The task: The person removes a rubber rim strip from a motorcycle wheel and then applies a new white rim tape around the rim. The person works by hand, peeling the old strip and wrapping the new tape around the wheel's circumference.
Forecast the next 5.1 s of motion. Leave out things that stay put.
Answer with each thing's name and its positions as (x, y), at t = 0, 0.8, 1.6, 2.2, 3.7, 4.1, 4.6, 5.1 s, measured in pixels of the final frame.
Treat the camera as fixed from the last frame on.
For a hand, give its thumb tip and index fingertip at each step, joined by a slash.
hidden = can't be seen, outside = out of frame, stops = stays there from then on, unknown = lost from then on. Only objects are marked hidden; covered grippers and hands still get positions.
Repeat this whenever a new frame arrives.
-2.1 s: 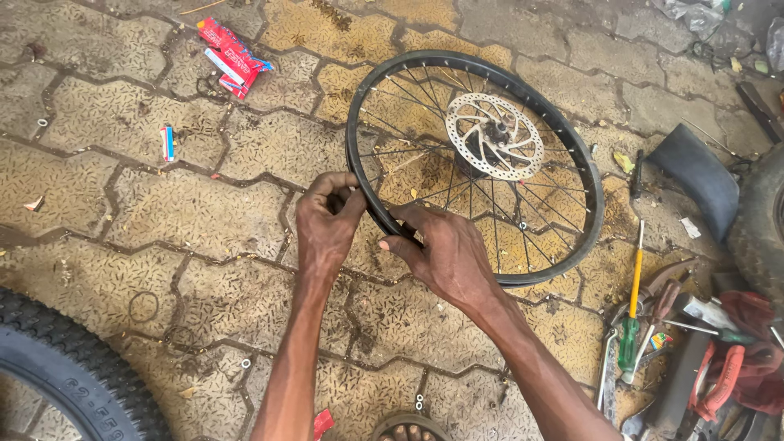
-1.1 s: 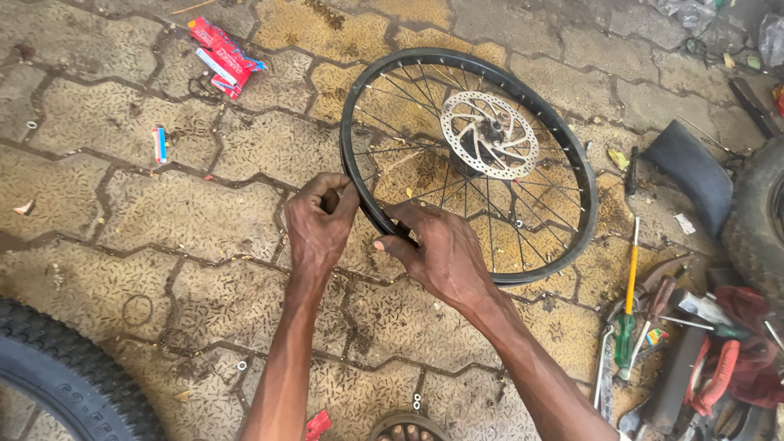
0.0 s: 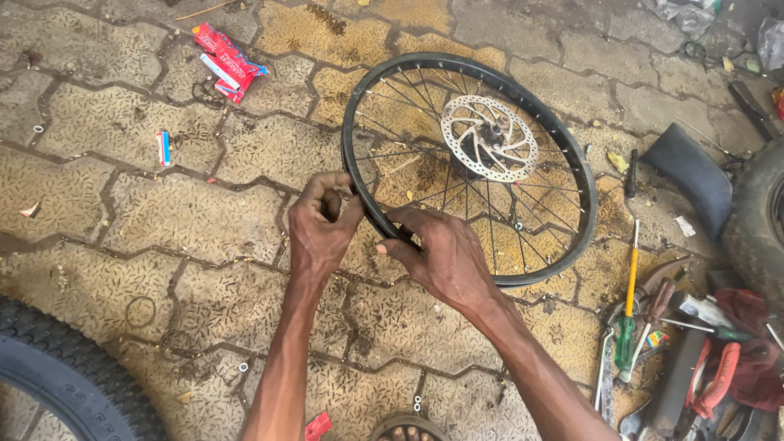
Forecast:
left hand: (350, 193)/(348, 186) (350, 193)/(349, 190) (340, 161)/(339, 145) (346, 150)/(349, 148) (344, 161)/(347, 158) (356, 168)/(354, 167) (328, 174)/(339, 173) (427, 207)/(371, 170)
right hand: (382, 250)/(385, 220) (380, 252)/(386, 221) (393, 269)/(397, 243) (398, 280)/(402, 251) (398, 302)/(398, 293) (391, 259)/(400, 228) (430, 235)/(420, 222) (572, 240)/(564, 236)

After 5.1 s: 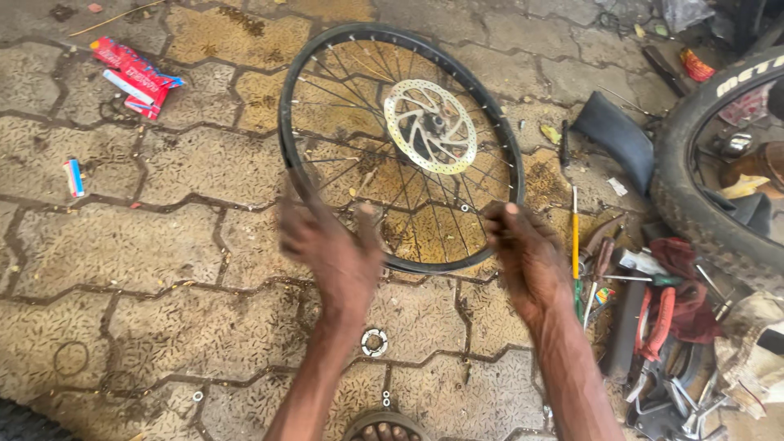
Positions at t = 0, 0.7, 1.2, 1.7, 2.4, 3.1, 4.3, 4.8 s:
black spoked wheel with brake disc: (402, 147) (391, 133) (393, 130) (394, 133) (387, 136) (386, 134) stops
round silver spoke wrench: (374, 342) (374, 342) (374, 342) (374, 342) (374, 342) (358, 329) (350, 195) (348, 195)
left hand: (361, 200)/(289, 170) (312, 163)/(275, 136) (314, 183)/(285, 177) (288, 198)/(288, 181) (286, 173)/(288, 168) (296, 169)/(274, 152) (294, 210)/(267, 177) (296, 207)/(268, 178)
right hand: (509, 214)/(501, 211) (487, 237)/(495, 232) (470, 197)/(470, 192) (311, 150)/(301, 149) (319, 169)/(301, 163) (355, 348)/(339, 313) (338, 222)/(347, 175) (337, 226)/(343, 172)

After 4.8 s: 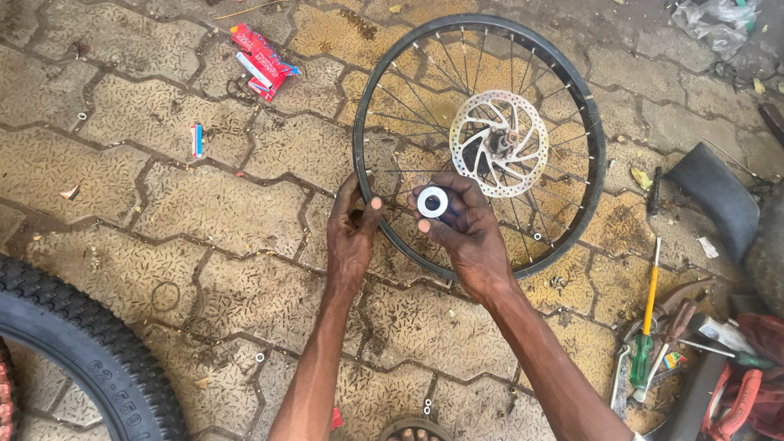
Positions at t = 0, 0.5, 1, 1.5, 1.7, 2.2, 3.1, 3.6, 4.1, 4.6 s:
black spoked wheel with brake disc: (479, 147) (477, 145) (477, 149) (476, 150) (475, 148) (476, 145) (481, 161) stops
round silver spoke wrench: (432, 202) (437, 204) (428, 181) (391, 170) (378, 177) (378, 170) (382, 187) (393, 178) (391, 185) (388, 186)
left hand: (383, 205)/(360, 174) (379, 202)/(358, 172) (380, 205)/(361, 176) (376, 206)/(357, 174) (375, 206)/(356, 173) (380, 207)/(366, 175) (387, 210)/(370, 182) (392, 209)/(375, 179) (390, 218)/(370, 189) (394, 220)/(373, 189)
right hand: (419, 228)/(434, 180) (414, 223)/(439, 191) (408, 195)/(422, 163) (394, 178)/(384, 160) (412, 185)/(380, 169) (371, 184)/(367, 165) (393, 190)/(376, 179) (399, 186)/(387, 170) (402, 177)/(395, 189) (399, 183)/(383, 171)

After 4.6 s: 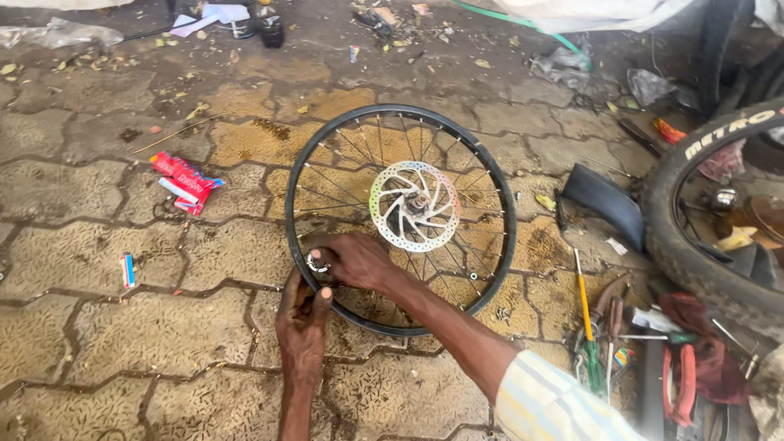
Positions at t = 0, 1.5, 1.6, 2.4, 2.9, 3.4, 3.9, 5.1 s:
right hand: (329, 255)/(311, 247) (324, 245)/(321, 242) (330, 272)/(317, 244) (327, 251)/(331, 256) (328, 274)/(317, 257) (337, 271)/(331, 254) (346, 252)/(337, 245) (333, 248)/(331, 246)

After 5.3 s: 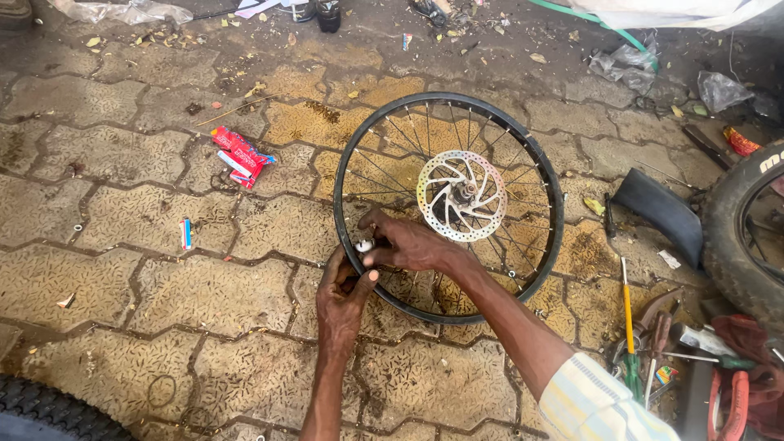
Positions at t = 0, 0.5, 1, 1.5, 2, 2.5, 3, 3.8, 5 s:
round silver spoke wrench: (364, 246) (364, 243) (366, 220) (360, 221) (352, 218) (348, 217) (353, 212) (350, 213) (348, 218)
right hand: (365, 253)/(363, 233) (374, 234)/(367, 229) (363, 232)/(362, 215) (367, 222)/(362, 203) (358, 204)/(362, 217) (353, 195)/(358, 201) (367, 198)/(369, 191) (365, 202)/(365, 197) (361, 220)/(353, 204)

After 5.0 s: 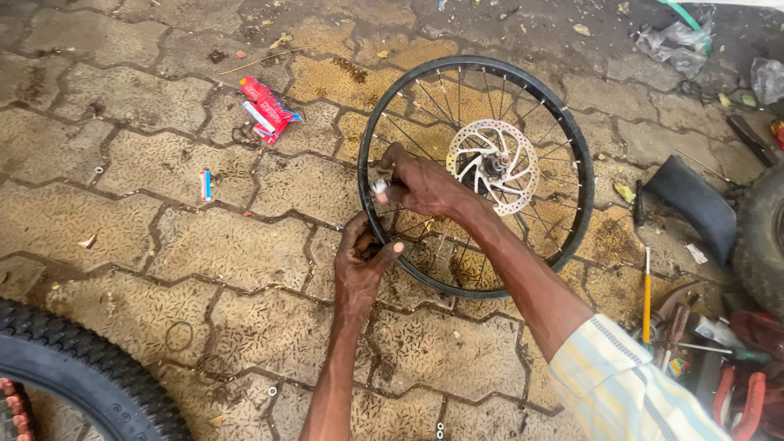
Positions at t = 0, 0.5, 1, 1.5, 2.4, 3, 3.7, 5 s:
round silver spoke wrench: (380, 189) (381, 189) (382, 204) stops
right hand: (393, 192)/(386, 175) (388, 197)/(384, 176) (396, 200)/(389, 190) (396, 189)/(394, 185) (391, 194)/(389, 190) (380, 210)/(387, 203) (396, 199)/(389, 185) (389, 198)/(386, 190)

